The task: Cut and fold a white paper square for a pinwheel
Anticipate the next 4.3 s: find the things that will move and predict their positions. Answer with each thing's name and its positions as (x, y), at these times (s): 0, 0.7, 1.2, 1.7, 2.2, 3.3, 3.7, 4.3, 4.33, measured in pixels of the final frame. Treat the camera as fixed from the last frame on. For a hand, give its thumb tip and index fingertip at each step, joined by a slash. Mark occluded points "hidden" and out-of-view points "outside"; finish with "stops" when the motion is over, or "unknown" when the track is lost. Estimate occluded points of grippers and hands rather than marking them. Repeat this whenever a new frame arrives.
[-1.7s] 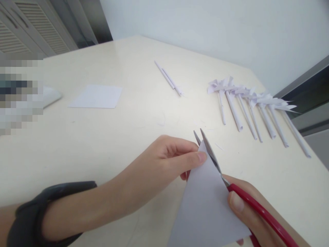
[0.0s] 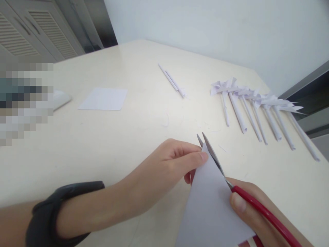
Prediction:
white paper square with diagonal fold: (210, 209) (209, 211) (212, 211) (225, 175) (226, 179) (235, 175) (228, 181) (238, 159) (237, 160)
red-handled scissors: hidden hidden (234, 171) (267, 151) (271, 146) (289, 141) (271, 144) (307, 135) (311, 134)
left hand: (210, 154)/(194, 178) (210, 158)/(195, 180) (210, 155)/(195, 181) (219, 189)/(223, 197) (224, 217)/(217, 226) (226, 228)/(207, 231) (220, 219)/(216, 227) (202, 167)/(203, 171) (200, 165)/(201, 170)

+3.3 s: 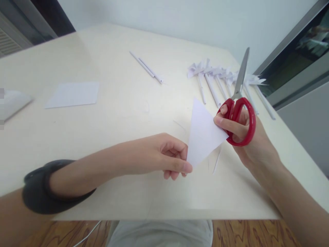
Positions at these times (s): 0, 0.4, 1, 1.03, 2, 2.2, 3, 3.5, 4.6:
white paper square with diagonal fold: (203, 135) (199, 143) (204, 124) (203, 125) (172, 160) (174, 143) (186, 128) (187, 123) (190, 94)
red-handled scissors: (236, 102) (226, 106) (250, 96) (253, 94) (221, 122) (229, 114) (224, 112) (218, 114) (245, 100)
left hand: (197, 171)/(183, 176) (194, 168)/(192, 175) (179, 137)/(179, 140) (177, 136)/(178, 139) (183, 147)/(191, 145) (183, 142)/(183, 137) (192, 141)/(191, 124) (193, 141)/(190, 121) (167, 102)/(166, 89)
right hand: (215, 120)/(223, 117) (208, 127)/(216, 123) (226, 111)/(234, 107) (229, 108)/(238, 105) (199, 144)/(210, 137) (205, 132)/(214, 126) (204, 133)/(207, 125) (196, 138)/(204, 135) (216, 125)/(226, 111)

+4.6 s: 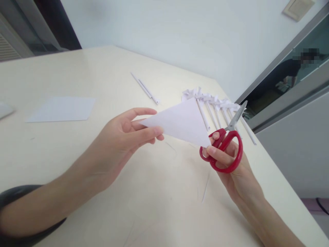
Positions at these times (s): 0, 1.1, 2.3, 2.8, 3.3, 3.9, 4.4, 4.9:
white paper square with diagonal fold: (183, 123) (163, 133) (148, 121) (146, 124) (140, 126) (140, 125) (140, 126) (136, 129)
red-handled scissors: (229, 132) (202, 152) (190, 178) (188, 178) (186, 177) (186, 177) stops
left hand: (161, 130)/(161, 116) (185, 167)/(191, 162) (174, 154)/(182, 138) (178, 154)/(179, 145) (177, 155)/(177, 149) (178, 154)/(178, 147) (178, 156)/(177, 148) (178, 157)/(176, 145)
right hand: (205, 152)/(214, 140) (186, 187)/(192, 166) (188, 217)/(176, 201) (180, 214)/(177, 199) (181, 194)/(177, 202) (181, 207)/(180, 203) (185, 186)/(182, 205) (186, 189)/(184, 206)

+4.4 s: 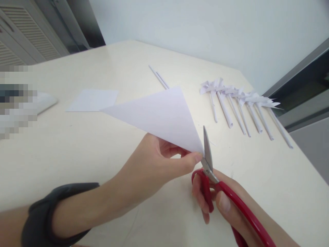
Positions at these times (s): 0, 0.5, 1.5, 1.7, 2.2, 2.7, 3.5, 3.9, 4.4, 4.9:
white paper square with diagonal fold: (162, 117) (159, 120) (163, 118) (165, 120) (170, 127) (173, 131) (172, 131) (172, 133) (190, 158) (191, 155)
red-handled scissors: (213, 179) (214, 179) (216, 179) (218, 181) (217, 180) (217, 179) (215, 179) (215, 179) (234, 163) (232, 163)
left hand: (203, 153)/(203, 144) (204, 154)/(203, 140) (205, 155)/(206, 140) (203, 144)/(202, 141) (205, 150)/(205, 150) (207, 151)/(205, 158) (208, 155)/(201, 167) (209, 158)/(205, 165) (212, 195)/(225, 196) (213, 170)/(221, 165)
right hand: (213, 188)/(205, 207) (215, 192)/(208, 207) (209, 186)/(215, 207) (208, 188)/(215, 209) unknown

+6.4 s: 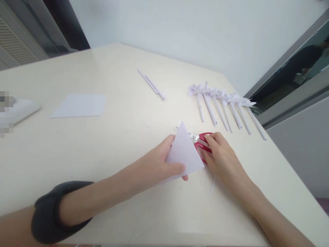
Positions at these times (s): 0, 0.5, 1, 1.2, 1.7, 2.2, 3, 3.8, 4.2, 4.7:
white paper square with diagonal fold: (184, 154) (185, 158) (181, 153) (181, 151) (179, 147) (186, 160) (186, 158) (191, 135) (188, 144) (184, 148)
red-handled scissors: (198, 140) (198, 143) (192, 147) (192, 148) (194, 152) (199, 154) stops
left hand: (187, 168)/(188, 149) (198, 186)/(192, 150) (196, 176)/(188, 145) (193, 172)/(186, 144) (189, 165)/(184, 142) (202, 186)/(192, 153) (199, 186)/(191, 135) (180, 132)/(182, 136) (185, 145)/(190, 141) (193, 156)/(189, 142)
right hand: (205, 149)/(200, 143) (203, 152)/(202, 147) (199, 153)/(198, 152) (198, 154)/(196, 151) (199, 144)/(196, 153) (194, 156)/(203, 164) (193, 157)/(208, 170) (203, 152)/(208, 162) (200, 156)/(199, 161) (203, 147)/(199, 147)

